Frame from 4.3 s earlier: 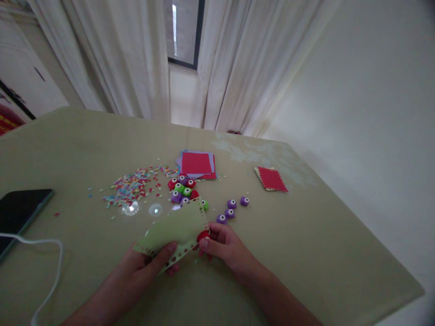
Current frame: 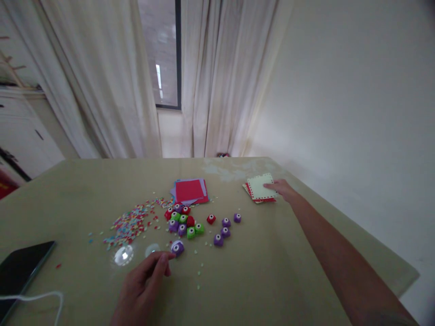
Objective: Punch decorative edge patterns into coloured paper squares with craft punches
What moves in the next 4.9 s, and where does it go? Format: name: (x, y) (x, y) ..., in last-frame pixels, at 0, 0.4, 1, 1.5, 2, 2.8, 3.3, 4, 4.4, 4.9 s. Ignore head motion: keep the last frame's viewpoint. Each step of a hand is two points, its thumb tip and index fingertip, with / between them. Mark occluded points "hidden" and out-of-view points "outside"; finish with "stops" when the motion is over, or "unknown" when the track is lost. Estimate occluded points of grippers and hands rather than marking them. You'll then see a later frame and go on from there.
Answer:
plain red paper square: (190, 190) (190, 190) (189, 189) (191, 182) (199, 180) (208, 176) (231, 156) (224, 166) (222, 167) (216, 172)
magenta paper square: hidden hidden hidden (190, 194) (190, 194) (199, 198) (209, 190) (216, 185) (217, 188) (212, 190)
left hand: (168, 258)/(170, 262) (180, 272)/(172, 293) (180, 279)/(170, 302) (165, 258)/(167, 272) (168, 253)/(172, 252) (190, 186)/(192, 183) (203, 182)/(201, 180) (207, 183)/(205, 181) (210, 189)/(209, 180) (202, 186)/(203, 183)

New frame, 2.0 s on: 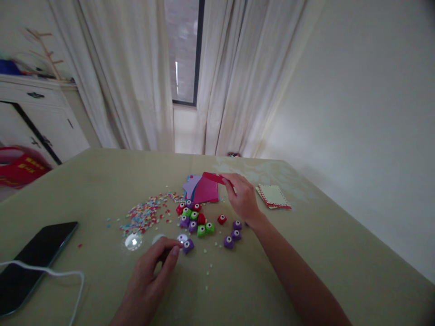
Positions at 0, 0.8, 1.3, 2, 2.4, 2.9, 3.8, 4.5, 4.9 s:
plain red paper square: (215, 178) (225, 175) (251, 157) (242, 167) (240, 168) (233, 172) (239, 212) hidden hidden
magenta paper square: (206, 191) (212, 197) (225, 190) (233, 186) (234, 189) (227, 191) (226, 197) (236, 204) (234, 208)
left hand: (179, 248)/(182, 248) (203, 184)/(205, 181) (219, 181)/(217, 179) (224, 183)/(221, 181) (227, 190)/(226, 179) (217, 185)/(218, 182) (216, 188)/(216, 185) (222, 201)/(216, 198) (225, 205)/(221, 197)
right hand: (225, 181)/(217, 177) (236, 173)/(228, 171) (259, 165)/(254, 156) (244, 179)/(243, 180) (244, 180)/(241, 182) (237, 182)/(236, 184) (235, 191)/(237, 193) (241, 199)/(242, 199) (238, 200)/(241, 196)

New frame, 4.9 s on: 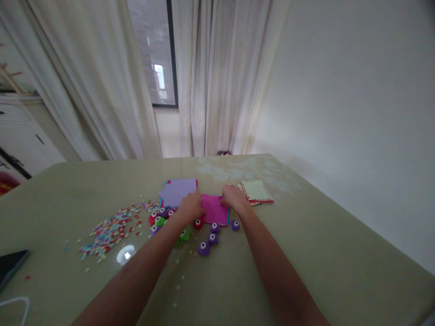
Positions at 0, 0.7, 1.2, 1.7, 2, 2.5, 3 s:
magenta paper square: (214, 209) (217, 210) (192, 190) (184, 194) (183, 194) (179, 192) (170, 188)
left hand: (204, 207)/(201, 200) (213, 206)/(210, 199) (191, 186)/(187, 180) (179, 196)/(176, 188) (176, 196)/(172, 190) (170, 193)/(166, 190) (168, 193)/(164, 188)

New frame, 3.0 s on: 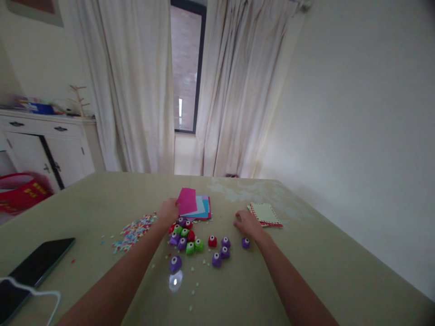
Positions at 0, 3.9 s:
magenta paper square: (187, 201) (238, 242)
left hand: (185, 206)/(182, 200) outside
right hand: (236, 223)/(235, 217) (253, 253)/(247, 249)

